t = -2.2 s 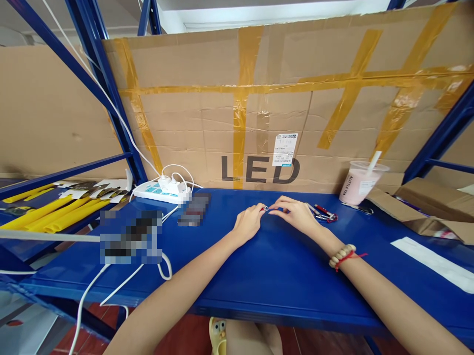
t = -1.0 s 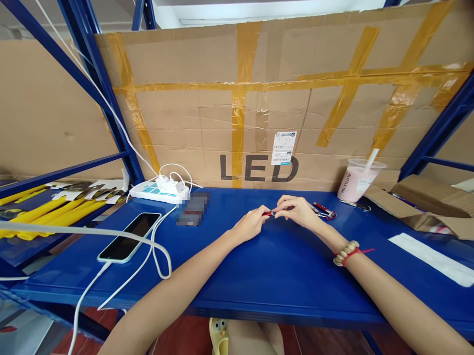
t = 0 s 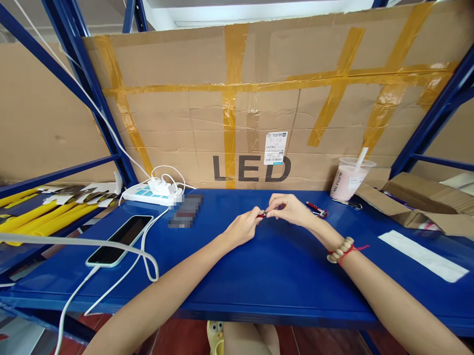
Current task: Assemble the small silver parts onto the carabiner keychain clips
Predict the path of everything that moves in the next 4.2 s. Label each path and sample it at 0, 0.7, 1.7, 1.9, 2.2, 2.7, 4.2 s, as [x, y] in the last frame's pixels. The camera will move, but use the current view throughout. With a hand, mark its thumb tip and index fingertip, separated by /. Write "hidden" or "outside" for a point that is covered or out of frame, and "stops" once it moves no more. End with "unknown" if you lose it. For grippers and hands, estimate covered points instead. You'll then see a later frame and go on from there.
red carabiner keychain clip: [261, 215] [260, 212] [253, 205] [256, 206] [257, 209] [259, 211] [258, 215]
left hand: [260, 218]/[261, 221] [259, 216]/[264, 214] [252, 209]/[258, 206] [253, 210]/[259, 209] [256, 212]/[261, 211] [258, 214]/[262, 215] [259, 217]/[260, 219]
right hand: [264, 214]/[266, 216] [260, 212]/[264, 216] [262, 210]/[260, 205] [262, 208]/[260, 206] [263, 208]/[260, 209] [263, 209]/[263, 211] [262, 213]/[263, 215]

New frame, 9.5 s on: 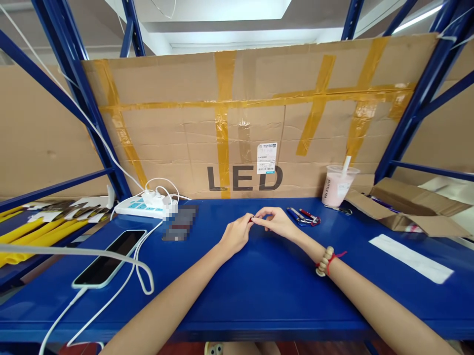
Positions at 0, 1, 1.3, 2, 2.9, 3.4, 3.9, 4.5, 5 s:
left hand: [251, 222]/[255, 223] [255, 225]/[256, 226] [253, 224]/[257, 223] [253, 224]/[258, 221] [253, 222]/[257, 221] [255, 226]/[258, 224] [256, 228]/[256, 226] stops
right hand: [252, 219]/[254, 219] [256, 221]/[257, 222] [255, 224]/[258, 224] [254, 224]/[256, 223] [256, 219]/[256, 218] [257, 223]/[258, 221] [256, 225]/[259, 225] [257, 227]/[261, 228] [259, 229]/[262, 228]

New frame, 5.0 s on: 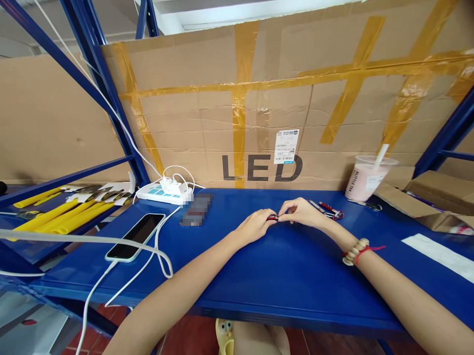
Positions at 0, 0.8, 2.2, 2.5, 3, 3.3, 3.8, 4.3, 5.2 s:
left hand: [275, 220]/[278, 220] [275, 221]/[275, 222] [272, 217]/[274, 219] [272, 217]/[274, 219] [271, 218]/[277, 215] [269, 216]/[273, 216] [267, 213]/[269, 214] [269, 215]/[270, 216] [272, 216]/[274, 217]
right hand: [277, 220]/[279, 219] [277, 222]/[280, 223] [274, 213]/[281, 225] [271, 216]/[279, 225] [269, 217]/[282, 226] [270, 214]/[281, 225] [272, 211]/[272, 209] [274, 211]/[271, 212] [275, 213]/[275, 213]

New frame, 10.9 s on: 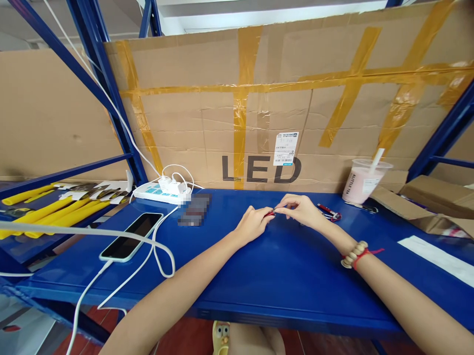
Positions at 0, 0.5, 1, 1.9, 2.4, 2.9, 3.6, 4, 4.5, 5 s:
left hand: [273, 214]/[275, 217] [273, 216]/[276, 216] [267, 211]/[275, 207] [273, 214]/[276, 216] [271, 217]/[270, 221] [268, 212]/[275, 212] [265, 209]/[271, 209] [269, 211]/[275, 212] stops
right hand: [275, 211]/[276, 212] [274, 213]/[276, 214] [272, 206]/[272, 212] [278, 208]/[276, 212] [272, 214]/[273, 217] [275, 207]/[275, 211] [290, 211]/[298, 210] [277, 207]/[273, 204] [272, 208]/[270, 207] [284, 217]/[284, 214]

